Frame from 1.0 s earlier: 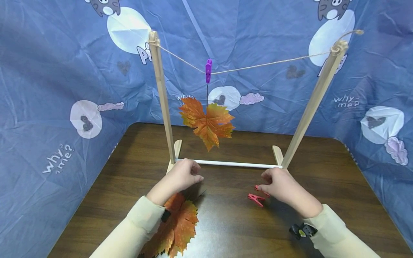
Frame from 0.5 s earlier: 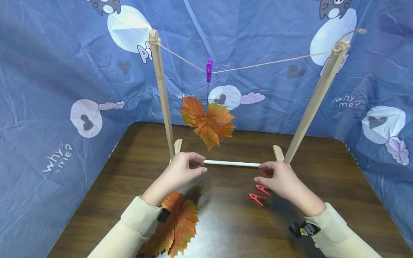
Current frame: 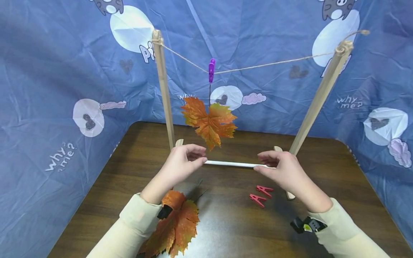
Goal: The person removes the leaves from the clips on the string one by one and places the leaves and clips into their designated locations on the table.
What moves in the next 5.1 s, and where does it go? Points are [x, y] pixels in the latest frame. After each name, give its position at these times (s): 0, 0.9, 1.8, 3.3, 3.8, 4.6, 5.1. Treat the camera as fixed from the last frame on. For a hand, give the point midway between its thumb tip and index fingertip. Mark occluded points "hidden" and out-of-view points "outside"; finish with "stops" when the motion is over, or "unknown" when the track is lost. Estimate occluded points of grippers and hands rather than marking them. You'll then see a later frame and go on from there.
orange maple leaf: [211, 123] [211, 123] [211, 123] [214, 126] [214, 126] [214, 131] [214, 137]
purple clothespin: [212, 70] [212, 70] [212, 70] [212, 72] [213, 73] [218, 64] [226, 48]
left hand: [205, 155] [202, 134] [204, 105] [209, 97] [209, 97] [210, 102] [212, 109]
right hand: [251, 162] [238, 134] [228, 94] [205, 74] [207, 75] [214, 59] [224, 43]

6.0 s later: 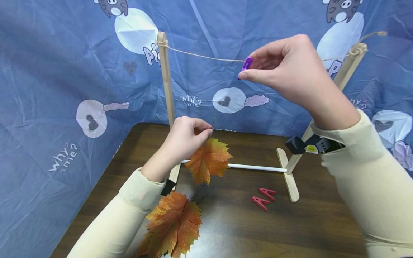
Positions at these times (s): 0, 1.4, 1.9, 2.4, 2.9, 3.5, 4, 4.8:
orange maple leaf: [207, 160] [196, 186] [195, 193] [193, 199] [189, 213] [187, 222] [186, 228] [186, 228]
purple clothespin: [247, 67] [255, 143] [255, 157] [252, 175] [254, 186] [252, 197] [255, 210] [255, 212]
left hand: [210, 131] [206, 154] [210, 161] [207, 166] [205, 179] [205, 189] [204, 196] [206, 204]
right hand: [240, 75] [251, 143] [253, 157] [251, 175] [254, 184] [251, 196] [255, 208] [256, 211]

